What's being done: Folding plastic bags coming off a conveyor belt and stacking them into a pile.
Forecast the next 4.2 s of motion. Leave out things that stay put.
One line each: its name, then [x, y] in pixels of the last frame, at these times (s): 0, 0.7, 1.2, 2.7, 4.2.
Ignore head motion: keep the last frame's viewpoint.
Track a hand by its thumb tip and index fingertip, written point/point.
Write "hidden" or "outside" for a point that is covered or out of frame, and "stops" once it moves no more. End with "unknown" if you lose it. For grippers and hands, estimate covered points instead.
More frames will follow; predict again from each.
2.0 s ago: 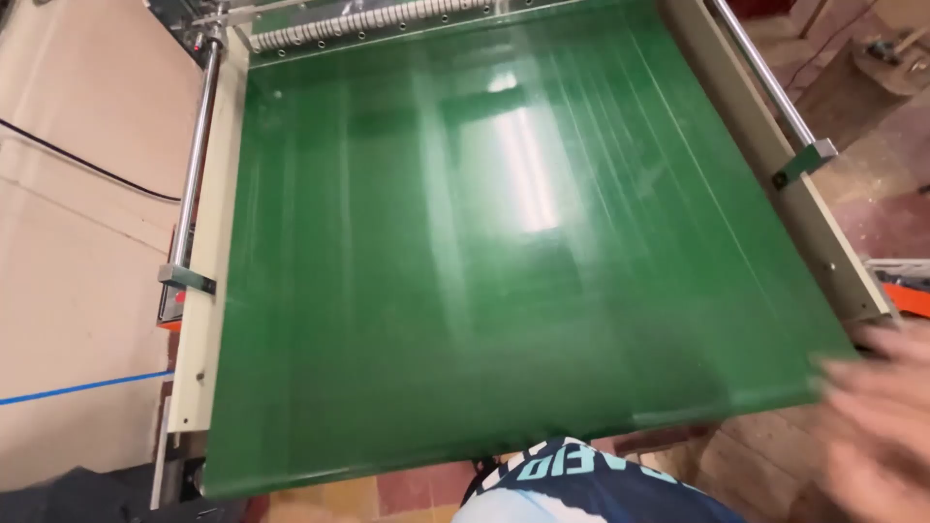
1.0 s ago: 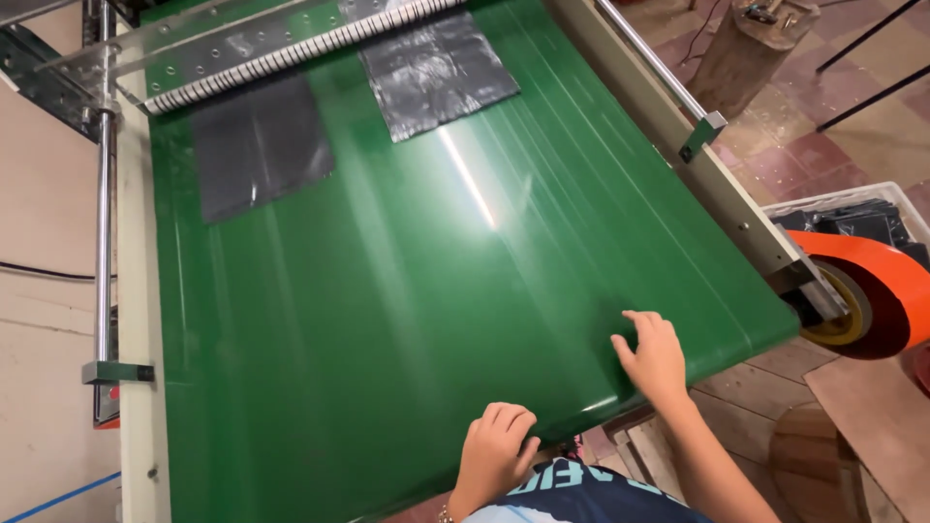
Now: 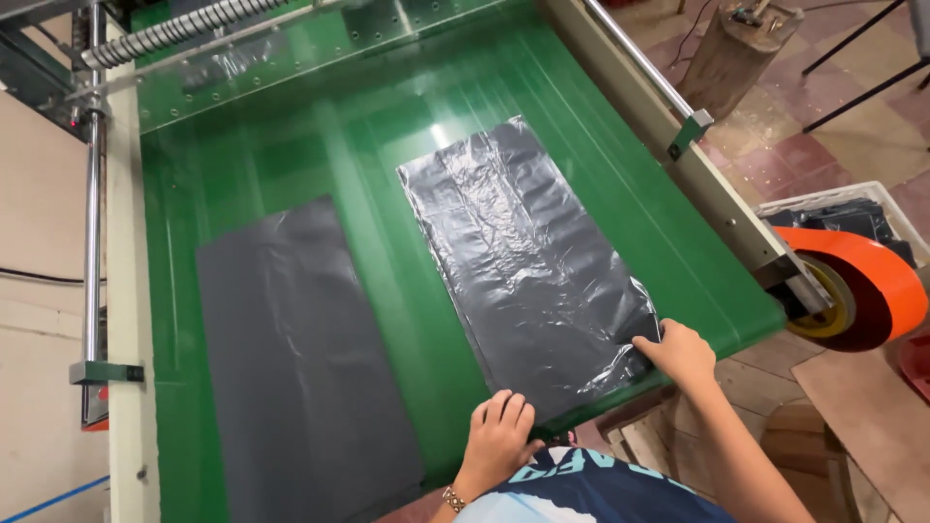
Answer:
black plastic bag: [526, 269] [517, 251] [511, 236] [511, 225] [529, 255]
left hand: [541, 445]/[529, 409] [491, 399]/[483, 400] [433, 207]/[427, 214] [434, 261]/[422, 253] [496, 253]/[484, 267]
right hand: [635, 339]/[663, 349] [643, 330]/[637, 323] [558, 144]/[544, 175] [598, 209]/[574, 204] [553, 263]/[541, 272]

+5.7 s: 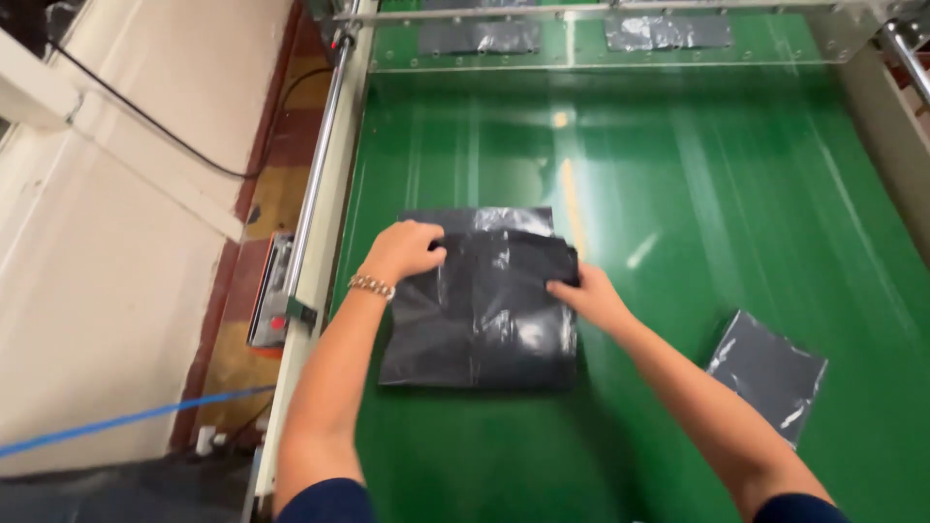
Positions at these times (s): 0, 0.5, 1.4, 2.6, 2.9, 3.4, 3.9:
black plastic bag: [481, 302] [489, 287] [476, 318] [509, 374] [510, 371] [689, 407] [737, 359]
left hand: [442, 255]/[440, 248] [452, 234]/[443, 203] [449, 312]/[441, 278] [472, 344]/[487, 381] [487, 356]/[465, 346] [688, 391]/[670, 377] [745, 342]/[720, 323]
right hand: [550, 291]/[551, 279] [532, 237]/[551, 209] [497, 323]/[503, 306] [535, 414]/[525, 412] [543, 391]/[533, 385] [728, 426]/[760, 402] [788, 378]/[828, 360]

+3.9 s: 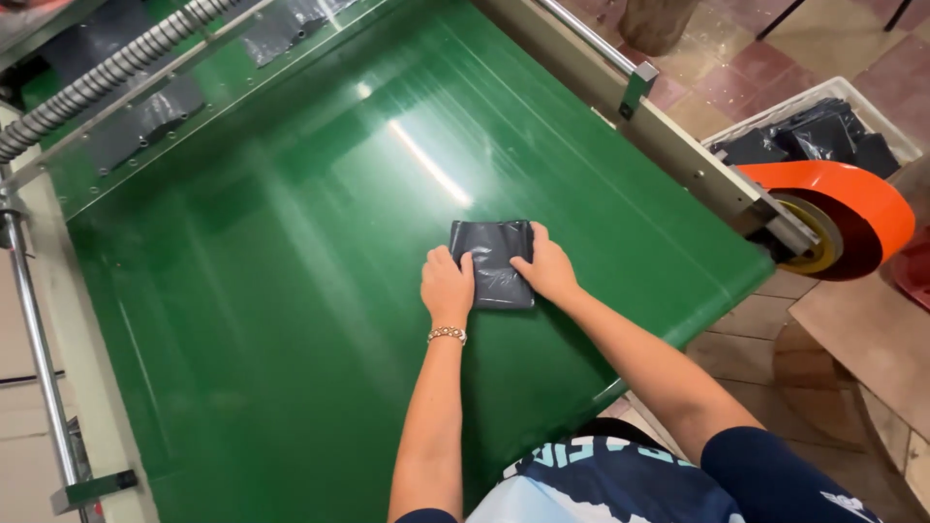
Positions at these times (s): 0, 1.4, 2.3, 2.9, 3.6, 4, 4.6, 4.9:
black plastic bag: [493, 263] [909, 374] stops
left hand: [469, 255]/[445, 253] [685, 350]/[686, 333] [671, 370]/[668, 350] [480, 457]/[486, 453] outside unknown
right hand: [511, 261]/[532, 226] outside outside [498, 427]/[495, 405] [465, 416]/[460, 386] stops

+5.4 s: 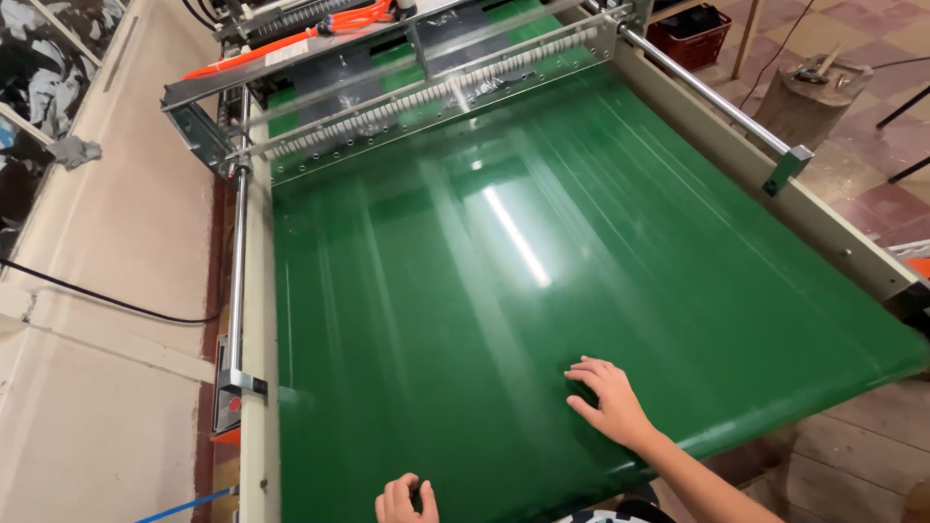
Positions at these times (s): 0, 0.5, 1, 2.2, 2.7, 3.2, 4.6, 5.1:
black plastic bag: [474, 52] [474, 52] [474, 52] [642, 307] [631, 311] [603, 305] [624, 321] [621, 313]
left hand: [425, 483]/[420, 479] [582, 444]/[576, 433] [620, 427]/[614, 414] [663, 463]/[666, 441] [612, 409]/[614, 405] [516, 270]/[509, 269] [622, 332]/[599, 303] [587, 379]/[578, 377]
right hand: [570, 399]/[567, 377] [661, 364]/[655, 351] [707, 330]/[704, 316] [769, 380]/[799, 389] [794, 327]/[772, 347] [606, 231]/[626, 231] [595, 329]/[589, 294] [622, 366]/[601, 322]

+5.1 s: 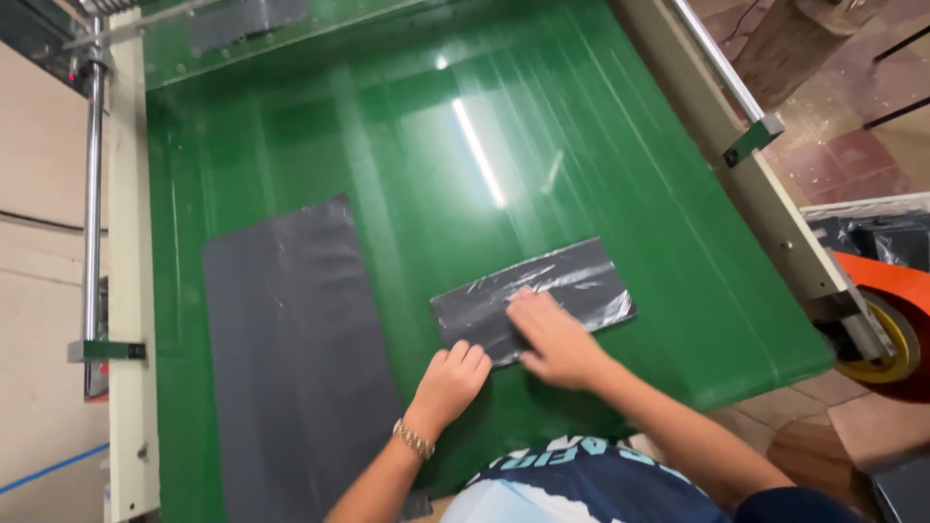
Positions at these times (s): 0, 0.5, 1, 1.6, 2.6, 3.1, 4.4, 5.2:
black plastic bag: [533, 301] [564, 312] [561, 307] [561, 307] [561, 307] [561, 307] [561, 307] hidden
black plastic bag: [301, 370] [301, 370] [301, 370] [298, 381] [324, 290] [306, 325] [362, 338] [560, 307]
left hand: [487, 369]/[477, 369] [524, 286]/[521, 309] [508, 367]/[485, 336] outside [219, 253]/[192, 241] [172, 324]/[219, 312] [321, 333]/[301, 336] [532, 290]/[519, 286]
right hand: [528, 355]/[513, 306] [591, 328]/[576, 328] [570, 377]/[571, 357] [384, 501]/[375, 499] [326, 223]/[338, 200] [353, 324]/[333, 320] [375, 343]/[369, 346] [586, 323]/[626, 295]

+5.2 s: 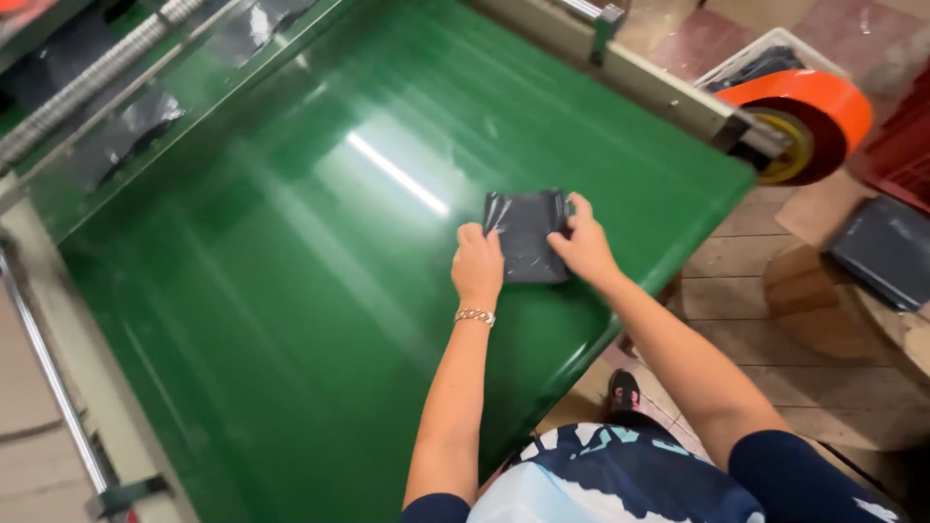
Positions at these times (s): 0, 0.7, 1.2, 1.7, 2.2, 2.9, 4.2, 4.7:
black plastic bag: [525, 237] [628, 219] [913, 251] [905, 247] [905, 249] [905, 249] hidden hidden
left hand: [493, 231]/[480, 233] [615, 236]/[617, 213] [768, 286]/[758, 274] [729, 299]/[722, 290] [716, 308]/[707, 300] [585, 384]/[577, 374] [412, 428]/[413, 432] [410, 426]/[413, 430]
right hand: [551, 235]/[571, 195] [660, 214]/[642, 165] outside outside [861, 222]/[899, 197] [742, 206]/[749, 194] [492, 375]/[484, 350] [491, 374]/[483, 350]

